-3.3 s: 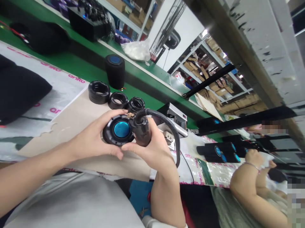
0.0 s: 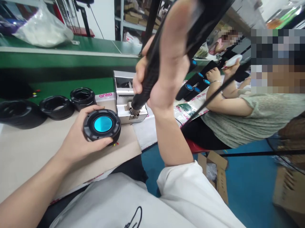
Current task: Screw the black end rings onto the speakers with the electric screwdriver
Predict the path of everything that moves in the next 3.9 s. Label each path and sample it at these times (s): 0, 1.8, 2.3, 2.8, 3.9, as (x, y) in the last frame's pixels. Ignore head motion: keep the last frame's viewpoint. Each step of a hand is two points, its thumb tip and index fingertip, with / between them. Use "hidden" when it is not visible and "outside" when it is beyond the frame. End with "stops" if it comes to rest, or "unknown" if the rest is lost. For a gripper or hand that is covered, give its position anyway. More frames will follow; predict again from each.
black electric screwdriver: (164, 54) hidden hidden (168, 34) (83, 17)
black cylindrical speaker with blue end: (102, 127) (107, 126) (108, 137) (104, 125) (107, 126)
black end ring: (102, 125) (102, 125) (103, 135) (102, 124) (103, 125)
left hand: (113, 136)/(101, 109) (113, 135)/(103, 108) (113, 133)/(108, 117) (113, 134)/(101, 109) (116, 137)/(103, 115)

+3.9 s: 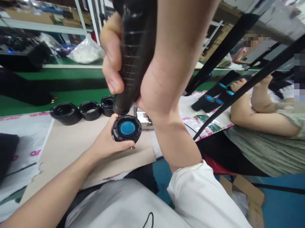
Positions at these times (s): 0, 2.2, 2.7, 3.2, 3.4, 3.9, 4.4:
black electric screwdriver: (136, 54) hidden hidden (109, 88) (104, 98) (109, 100) (107, 102)
black cylindrical speaker with blue end: (127, 130) (49, 91) stops
black cylindrical speaker with blue end: (30, 90) (30, 90) outside (55, 136) (69, 146) (86, 143) (88, 143)
black end ring: (108, 103) (108, 103) (108, 103) (108, 103) (108, 103) (106, 108) (85, 100)
left hand: (137, 141)/(127, 120) (46, 66)/(35, 61) outside unknown

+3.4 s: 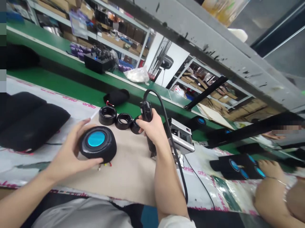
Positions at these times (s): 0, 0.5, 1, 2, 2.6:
black electric screwdriver: (147, 122) (142, 120) (153, 129) (149, 164) (153, 164)
black cylindrical speaker with blue end: (98, 144) (108, 146) (109, 147) (124, 155) (126, 155)
black end ring: (137, 124) (136, 124) (137, 118) (128, 156) (129, 156)
left hand: (101, 156)/(88, 118) (105, 162)/(103, 127) (113, 162)/(106, 129) (134, 173)/(126, 138) (137, 178)/(124, 135)
right hand: (139, 120)/(144, 116) (136, 122)/(142, 120) (136, 130)/(143, 122) (122, 179)/(141, 148) (127, 176)/(142, 147)

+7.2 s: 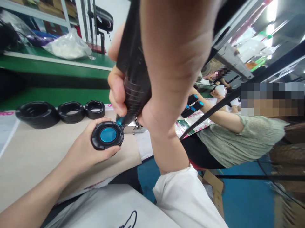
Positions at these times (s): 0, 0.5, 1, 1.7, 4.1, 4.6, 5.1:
black electric screwdriver: hidden hidden hidden (207, 92) hidden (122, 88) (169, 86)

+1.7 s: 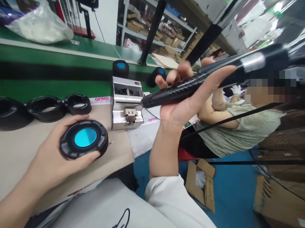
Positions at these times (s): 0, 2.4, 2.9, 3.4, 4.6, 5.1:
black electric screwdriver: (210, 79) hidden (62, 71) (156, 71) hidden hidden
black cylindrical speaker with blue end: (85, 139) (88, 138) (88, 138) (86, 139) (89, 141) (88, 147)
black end ring: (84, 138) (88, 136) (88, 137) (86, 137) (88, 131) (84, 138)
left hand: (93, 145)/(86, 119) (99, 146)/(88, 118) (100, 146)/(89, 118) (99, 147)/(88, 118) (102, 140)/(91, 113) (100, 140)/(94, 116)

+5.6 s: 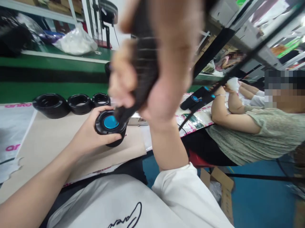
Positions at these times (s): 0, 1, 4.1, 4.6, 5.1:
black electric screwdriver: (142, 72) (173, 81) hidden hidden (132, 55)
black cylindrical speaker with blue end: (112, 128) (105, 129) hidden (19, 79) (19, 79)
black cylindrical speaker with blue end: (109, 70) (109, 70) (109, 70) (100, 59) (18, 94)

